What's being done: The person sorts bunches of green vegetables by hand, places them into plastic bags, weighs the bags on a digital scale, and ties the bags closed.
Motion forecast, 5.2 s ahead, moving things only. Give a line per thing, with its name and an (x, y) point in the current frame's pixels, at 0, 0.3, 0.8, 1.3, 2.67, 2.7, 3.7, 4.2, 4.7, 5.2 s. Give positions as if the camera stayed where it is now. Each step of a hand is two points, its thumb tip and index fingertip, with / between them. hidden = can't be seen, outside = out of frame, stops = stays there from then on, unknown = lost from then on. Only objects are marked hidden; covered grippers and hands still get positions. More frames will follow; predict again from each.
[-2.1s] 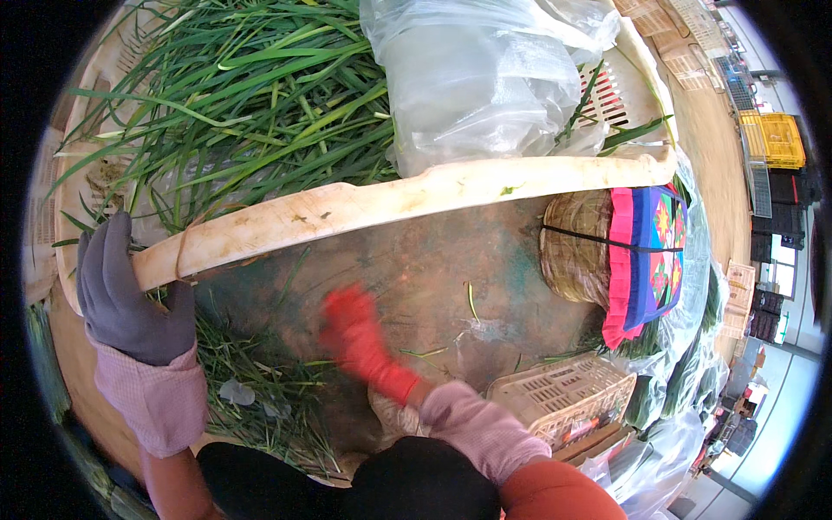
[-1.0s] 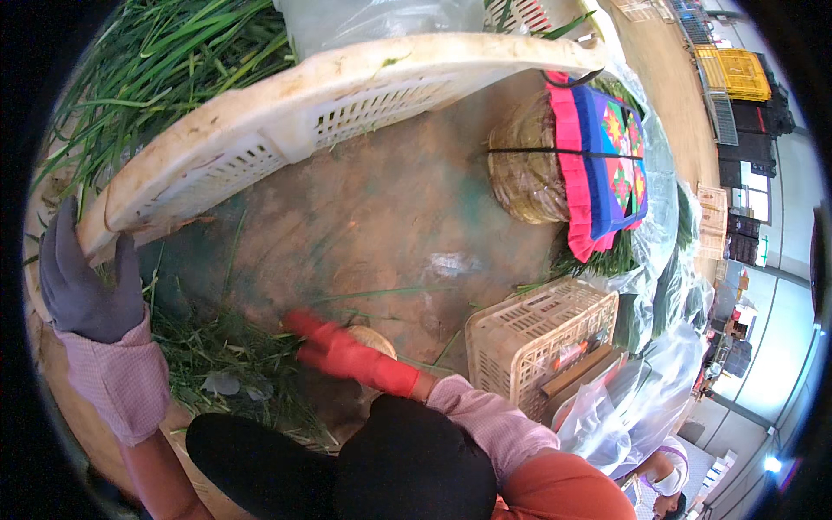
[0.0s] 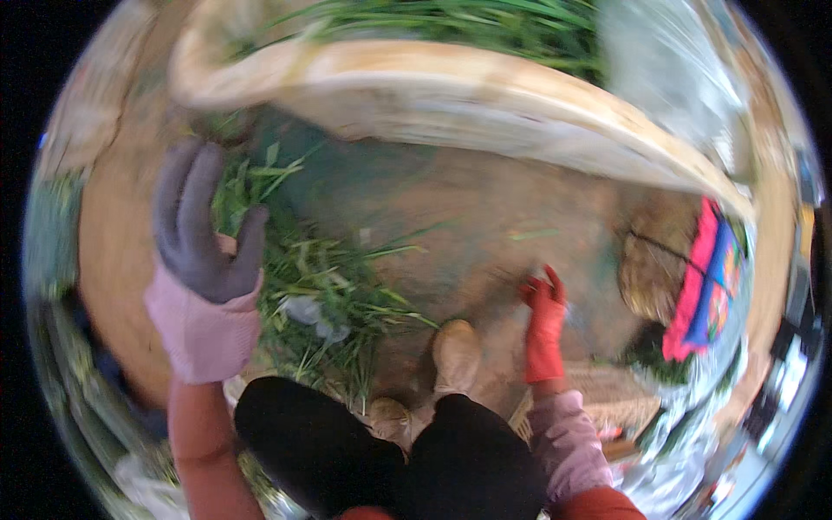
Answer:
bunch of loose green leaves: (318, 299) (318, 299) (318, 299) (266, 275) (315, 234) (313, 235) (317, 234) (317, 221) (346, 230) (332, 284)
torn clear plastic strip: hidden (207, 368) (207, 368) (207, 368) (207, 368) (207, 368) (207, 366) (247, 284) (329, 230) (418, 366)
left hand: (242, 211)/(212, 146) (266, 419)/(257, 406) (359, 466)/(364, 468) (287, 340)/(272, 333) (314, 436)/(308, 432) (304, 430)/(297, 426) (231, 406)/(230, 407) (299, 335)/(295, 328) (370, 398)/(375, 385) (353, 368)/(351, 354)
right hand: (543, 279)/(543, 270) (456, 290)/(460, 287) (466, 189)/(472, 183) (303, 184)/(319, 161) (367, 251)/(376, 252) (366, 251)/(374, 253) (410, 216)/(422, 213) (297, 220)/(319, 191) (323, 228)/(319, 194) (360, 327)/(333, 295)

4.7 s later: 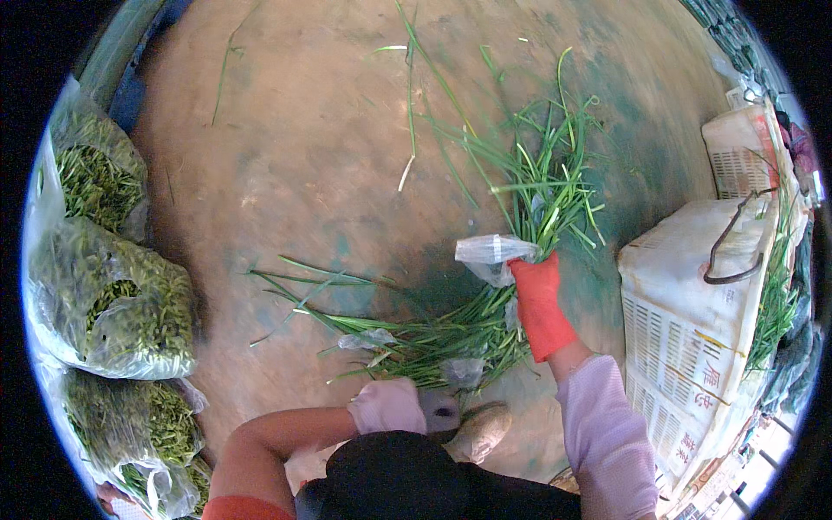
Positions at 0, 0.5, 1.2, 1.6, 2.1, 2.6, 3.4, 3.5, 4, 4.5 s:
bunch of loose green leaves: (514, 279) (452, 287) (451, 263) (469, 286) (567, 244) (808, 331) (768, 302) stops
torn clear plastic strip: (494, 256) (471, 424) (475, 391) (480, 319) (597, 322) (792, 364) hidden hidden hidden hidden
handful of leaf and plastic scraps: hidden hidden hidden hidden hidden (481, 329) (509, 311) (516, 318) (494, 324) hidden
left hand: (425, 417)/(426, 406) (424, 375)/(429, 361) (468, 262)/(468, 223) (452, 318)/(453, 299) (476, 278)/(493, 231) (327, 277)/(329, 233) (469, 337)/(493, 313) (456, 330)/(484, 293) (480, 326)/(490, 308) unknown
right hand: (512, 261)/(538, 242) (459, 353)/(474, 311) (469, 335)/(485, 298) (475, 280)/(500, 244) (593, 260)/(613, 215) unknown

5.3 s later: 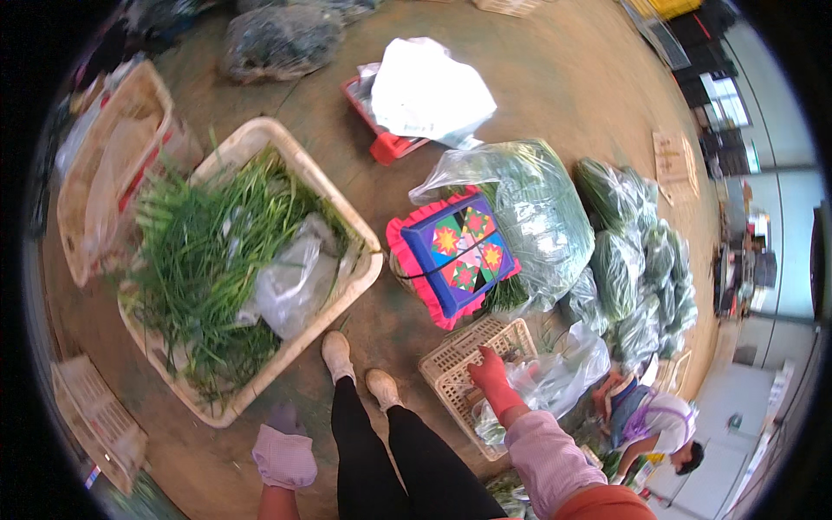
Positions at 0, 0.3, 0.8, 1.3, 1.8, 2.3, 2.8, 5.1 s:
large clear bag of green stalks: (536, 218) (536, 218) (536, 218) (536, 218) (535, 215) (547, 205) (585, 205) (647, 191)
left hand: (297, 426)/(294, 426) (326, 344)/(309, 353) (418, 238)/(412, 222) (418, 201)/(412, 192) (449, 151)/(445, 159) (445, 178)/(443, 175) (478, 159)/(471, 151) (611, 132)/(607, 133)
right hand: (470, 366)/(479, 347) (484, 364)/(502, 353) (500, 324)/(510, 327) (495, 322)/(513, 333) (507, 310)/(506, 314) (520, 292)/(515, 292) (581, 303)/(575, 308) (659, 267)/(650, 262)

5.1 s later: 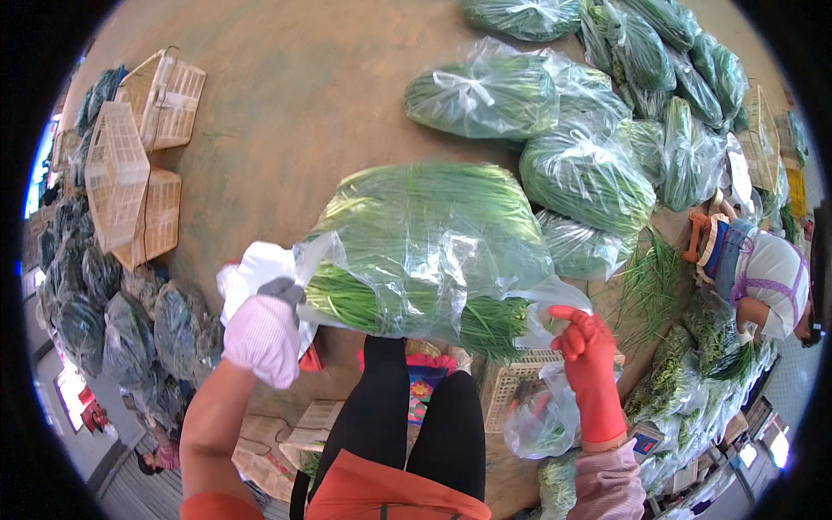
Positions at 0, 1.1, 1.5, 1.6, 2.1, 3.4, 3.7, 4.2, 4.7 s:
large clear bag of green stalks: (426, 253) (418, 189) (418, 211) (415, 211) (398, 240) (426, 222) (418, 214) (418, 213) (416, 249)
left hand: (295, 299)/(298, 301) (283, 202)/(284, 209) (250, 222)/(255, 217) (249, 234)/(258, 217) (241, 197)/(241, 194) (298, 149)/(298, 129) (336, 142)/(346, 131) (320, 114)/(321, 113) (367, 287)/(378, 272)
right hand: (580, 310)/(556, 310) (563, 235)/(529, 230) (559, 308)/(532, 301) (534, 319)/(511, 314) (440, 396)/(421, 391) (312, 421)/(307, 411) (350, 427)/(356, 425) (446, 370)/(433, 355) (430, 424)/(413, 414)

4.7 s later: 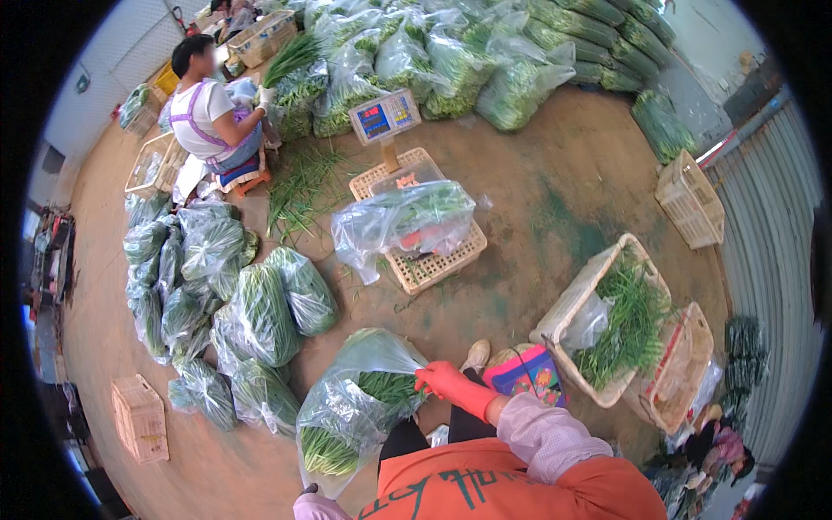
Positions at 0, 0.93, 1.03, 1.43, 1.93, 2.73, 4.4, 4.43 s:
large clear bag of green stalks: (358, 403) (535, 264) (545, 264) (547, 268) (535, 284) (554, 284) (557, 280) (560, 274)
left hand: (322, 459)/(318, 454) (567, 334)/(566, 331) (582, 342)/(582, 338) (544, 356)/(539, 353) (559, 239)/(551, 239) (545, 219)/(551, 221) (563, 200)/(563, 204) (565, 196)/(566, 201)
right hand: (415, 372)/(418, 385) (565, 287)/(568, 275) (578, 335)/(572, 337) (546, 350)/(536, 344) (573, 359)/(570, 352) (538, 373)/(532, 376) (518, 329)/(502, 333) (526, 321)/(510, 325)

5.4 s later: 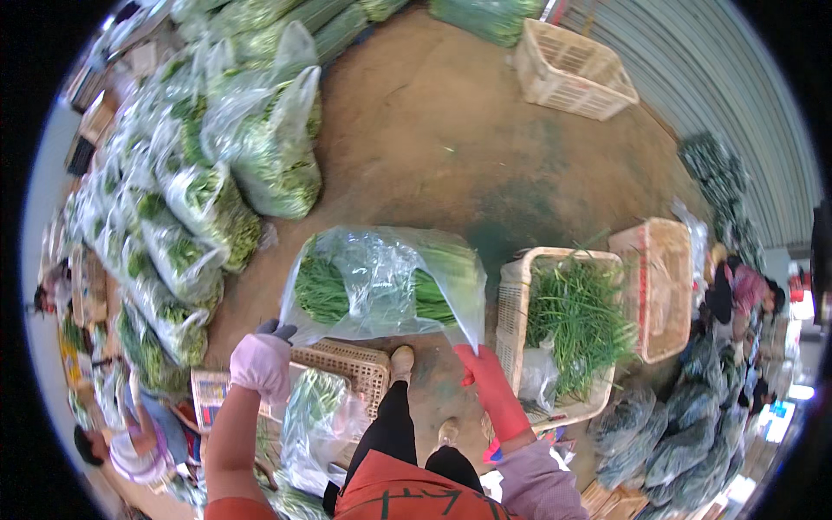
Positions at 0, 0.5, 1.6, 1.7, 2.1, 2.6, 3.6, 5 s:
large clear bag of green stalks: (387, 283) (391, 307) (395, 268) (396, 262) (401, 269) (397, 276) stops
woven stool with colorful cushion: (507, 448) (507, 448) (507, 448) (507, 448) (507, 448) (512, 444) (460, 433) (423, 419)
left hand: (289, 335)/(290, 327) (298, 349)/(298, 346) (402, 297)/(400, 259) (405, 288)/(400, 246) (390, 285)/(399, 246) (418, 383)/(419, 359) (370, 454)/(366, 447) (416, 410)/(410, 401)
right hand: (461, 353)/(463, 362) (496, 341)/(487, 348) (516, 261)/(518, 252) (523, 285)/(532, 275) (547, 414)/(549, 409) (506, 456)/(515, 450) (492, 429)/(494, 427) (530, 410)/(534, 402)

